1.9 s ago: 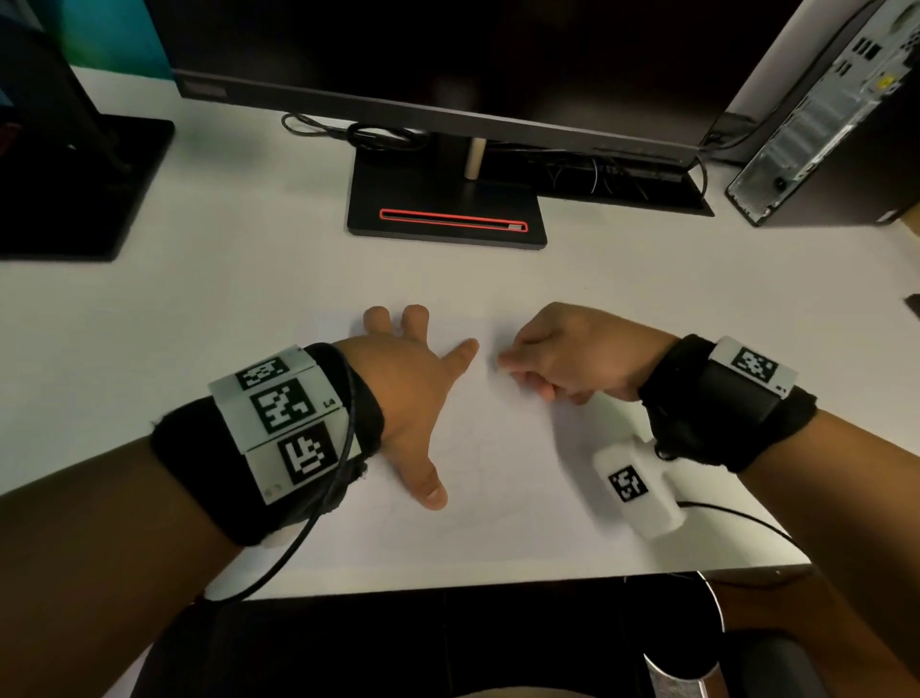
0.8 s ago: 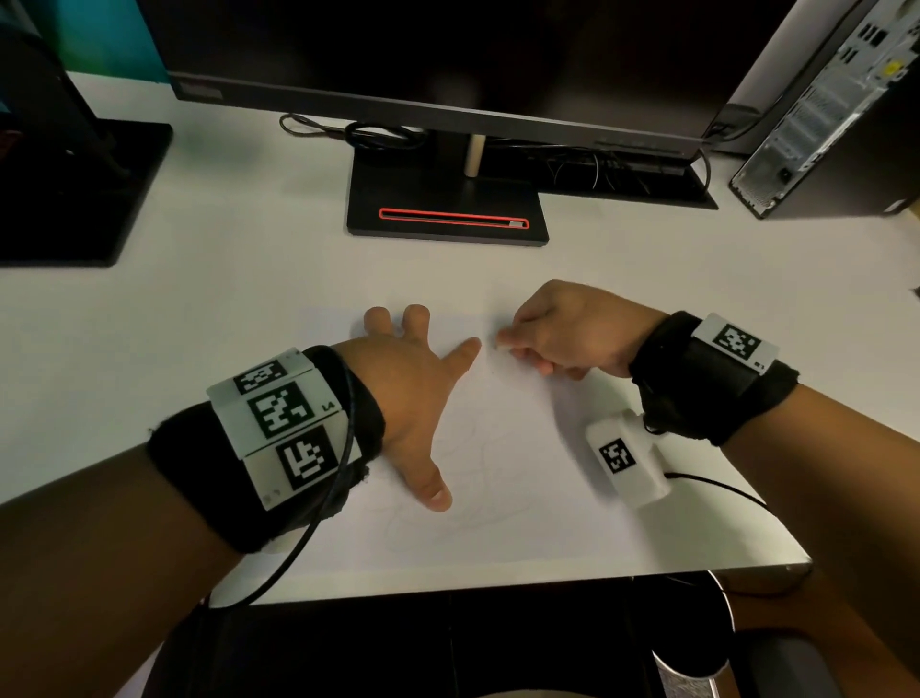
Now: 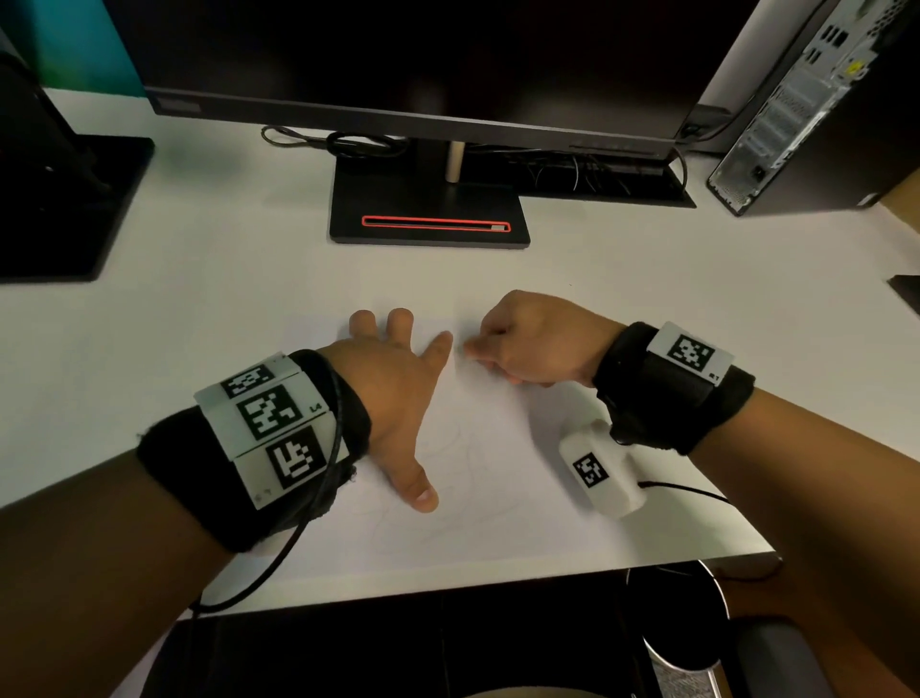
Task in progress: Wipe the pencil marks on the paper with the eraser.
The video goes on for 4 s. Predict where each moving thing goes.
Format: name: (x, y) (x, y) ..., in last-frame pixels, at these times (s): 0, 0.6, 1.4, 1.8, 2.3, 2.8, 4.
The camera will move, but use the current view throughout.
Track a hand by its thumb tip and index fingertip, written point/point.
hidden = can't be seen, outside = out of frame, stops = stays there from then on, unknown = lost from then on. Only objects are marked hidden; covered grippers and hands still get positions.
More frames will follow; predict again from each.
small white eraser: (463, 351) (462, 408) (482, 406) (486, 397) (492, 411) (499, 406) (500, 473)
left hand: (425, 506)/(443, 333) (425, 510)/(446, 334) (425, 510)/(449, 338) (423, 509)/(448, 338) (423, 510)/(448, 338) (426, 505)/(468, 342) (420, 541)/(493, 377)
right hand: (466, 342)/(503, 377) (471, 387)/(515, 409) (485, 396)/(532, 417) (485, 397)/(533, 420) (489, 411)/(544, 431) (494, 408)/(547, 428) (495, 471)/(544, 483)

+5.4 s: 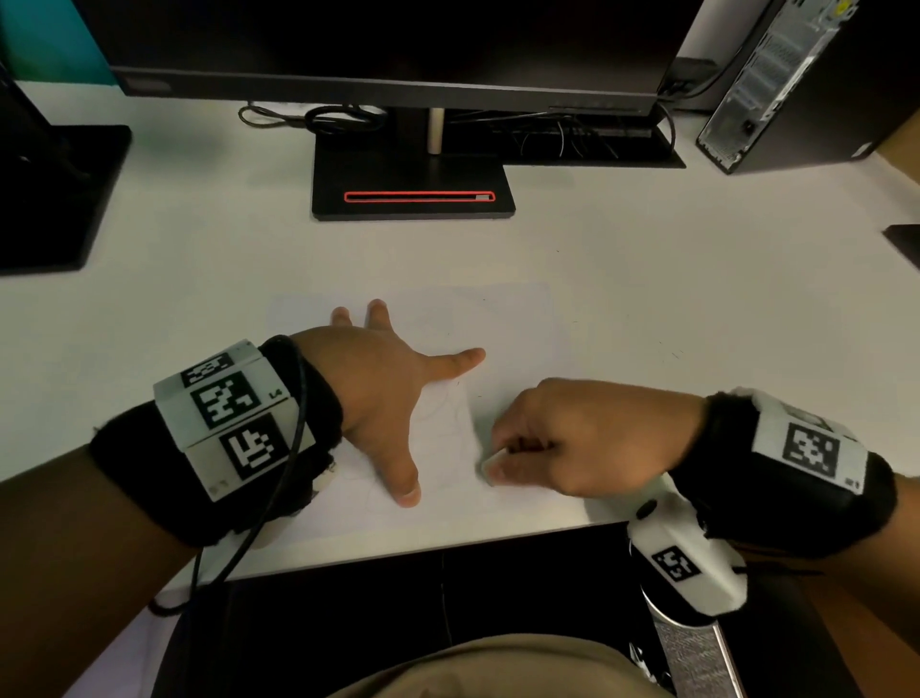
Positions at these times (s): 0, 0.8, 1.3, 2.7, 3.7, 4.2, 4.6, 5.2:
small white eraser: (490, 462) (472, 456) (518, 374) (577, 299) (604, 244) (636, 270) (514, 259) (622, 277)
left hand: (416, 502)/(480, 339) (416, 502)/(477, 339) (411, 505)/(469, 336) (382, 496)/(429, 307) (383, 494)/(397, 297) (378, 505)/(388, 339) (382, 494)/(391, 324) (387, 496)/(421, 331)
right hand: (483, 456)/(541, 465) (466, 455)/(525, 463) (519, 369)/(538, 421) (571, 304)/(560, 314) (597, 247)/(588, 256) (626, 272)/(627, 282) (519, 260)/(503, 275) (616, 280)/(616, 296)

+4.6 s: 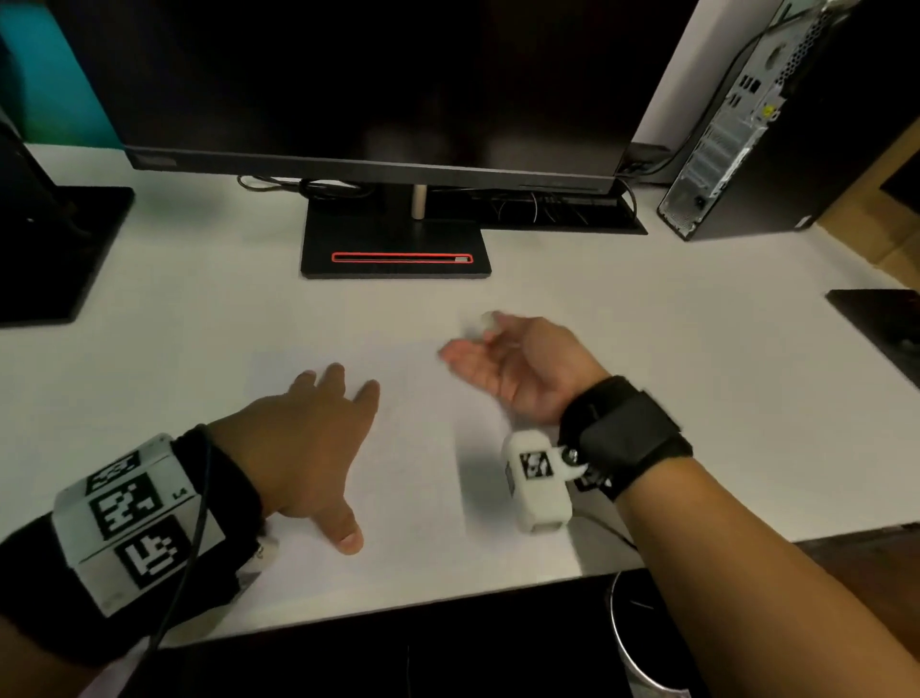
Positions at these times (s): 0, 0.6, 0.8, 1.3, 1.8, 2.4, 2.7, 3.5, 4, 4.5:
small white eraser: (489, 318) (585, 339) (470, 502) (463, 510) (463, 507) (442, 522) (447, 491) (436, 483) (426, 483) (427, 450)
left hand: (356, 550)/(371, 379) (360, 552)/(400, 386) (395, 575)/(407, 386) stops
right hand: (493, 319)/(479, 334) (581, 342)/(580, 357) (466, 495)/(502, 524) (456, 507)/(500, 535) (457, 501)/(501, 532) (442, 506)/(488, 532) (448, 483)/(491, 511) (433, 473)/(480, 499) (426, 469)/(471, 495) (426, 442)/(467, 468)

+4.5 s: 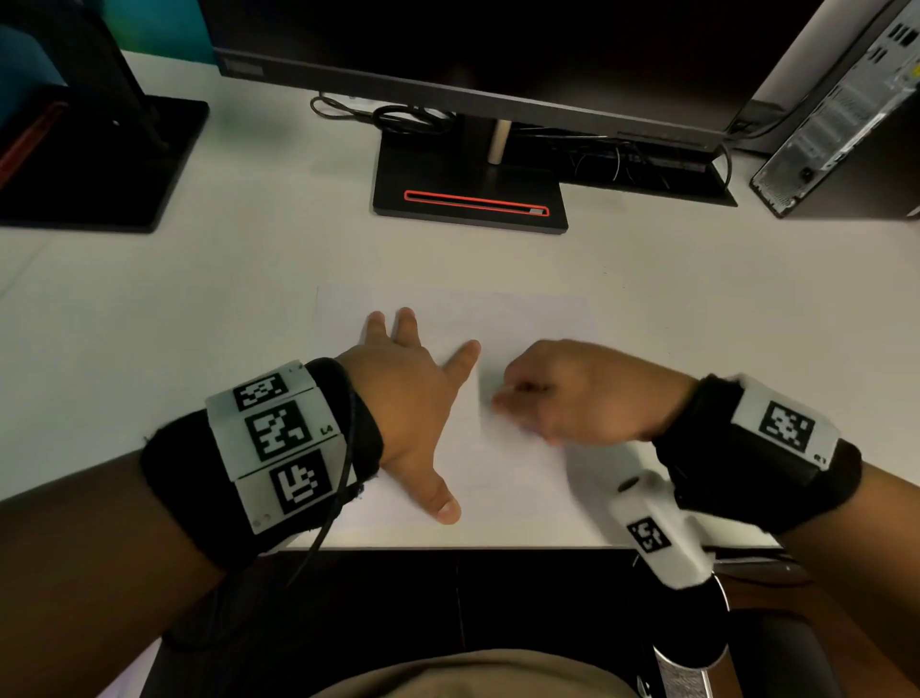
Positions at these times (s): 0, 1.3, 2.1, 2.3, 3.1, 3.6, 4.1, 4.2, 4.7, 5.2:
small white eraser: (493, 402) (502, 358) (479, 378) (474, 382) (484, 338) (481, 324) (461, 335) (469, 319) (467, 316) (455, 320)
left hand: (454, 518)/(471, 334) (457, 520)/(463, 329) (453, 518)/(444, 328) (449, 523)/(442, 332) (450, 525)/(443, 332) (448, 529)/(437, 334) (450, 529)/(428, 332) stops
right hand: (493, 393)/(531, 425) (499, 351)/(535, 384) (481, 364)/(523, 395) (479, 370)/(518, 397) (487, 328)/(519, 364) (483, 315)/(514, 349) (464, 327)/(496, 355) (469, 307)/(498, 342) (467, 308)/(497, 341) (452, 311)/(485, 344)

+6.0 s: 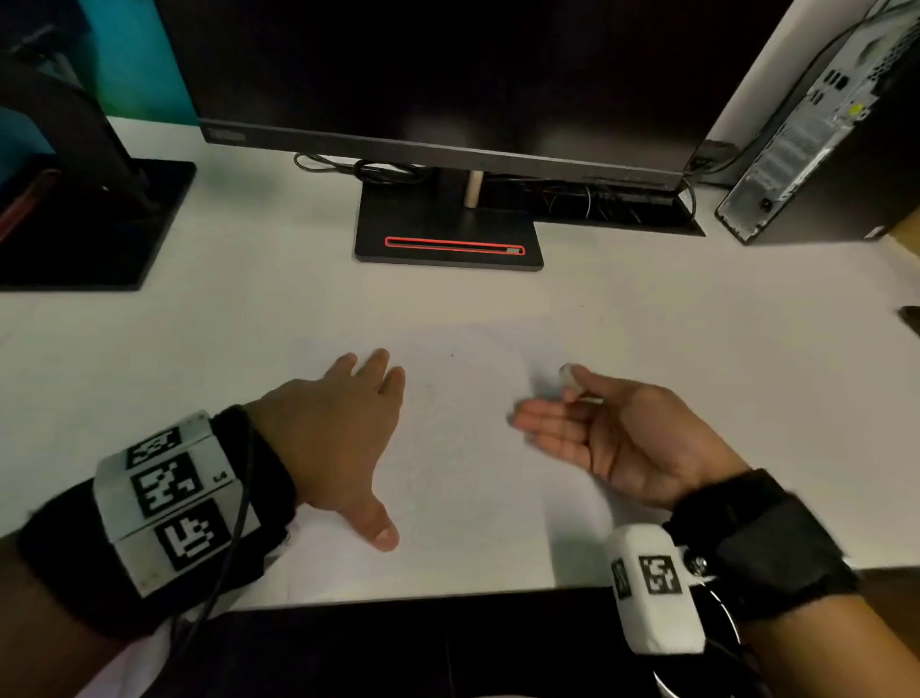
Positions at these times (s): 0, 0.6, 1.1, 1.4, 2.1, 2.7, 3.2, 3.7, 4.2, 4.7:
small white eraser: (569, 376) (657, 337) (646, 334) (415, 378) (586, 286) (523, 485) (496, 488) (515, 495) (503, 514) (479, 518)
left hand: (392, 551)/(397, 366) (394, 553)/(399, 368) (395, 553)/(399, 368) (396, 548)/(379, 358) (393, 548)/(378, 363) (402, 576)/(432, 374) stops
right hand: (561, 372)/(568, 401) (651, 332)/(651, 351) (638, 330)/(639, 347) (418, 366)/(396, 409) (584, 288)/(579, 297) (525, 481)/(569, 521) (493, 481)/(534, 521) (512, 486)/(559, 526) (506, 498)/(553, 538) (481, 498)/(528, 539)

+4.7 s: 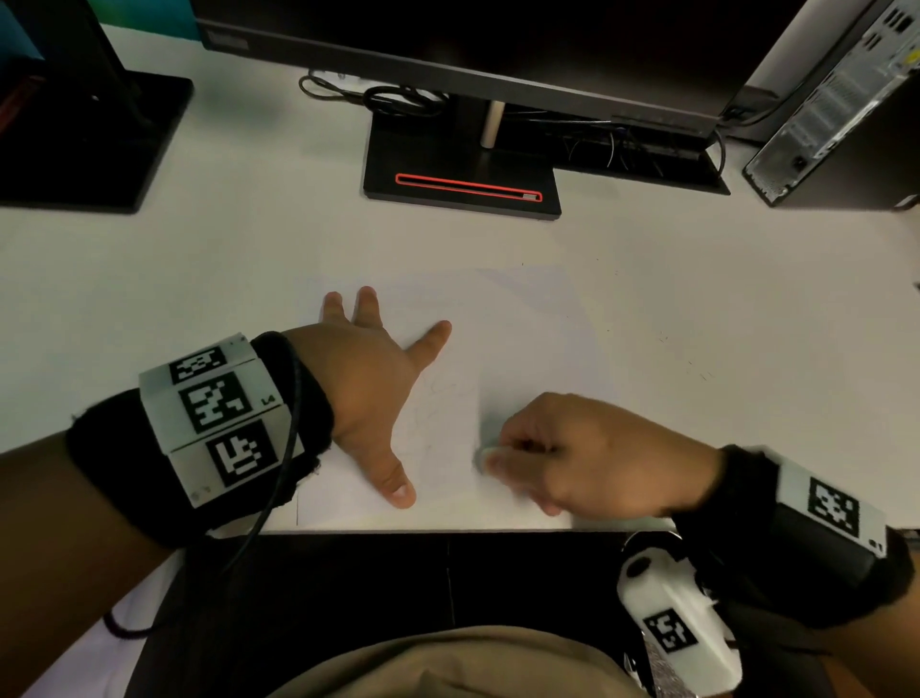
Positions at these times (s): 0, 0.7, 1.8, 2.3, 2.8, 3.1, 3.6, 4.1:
small white eraser: (484, 459) (487, 450) (471, 430) (464, 424) (467, 406) (470, 388) (457, 390) (453, 361)
right hand: (488, 440)/(532, 482) (486, 438)/(533, 476) (473, 414)/(518, 452) (470, 405)/(513, 443) (471, 389)/(511, 422) (476, 373)/(514, 408) (465, 374)/(504, 405) (457, 349)/(494, 383)

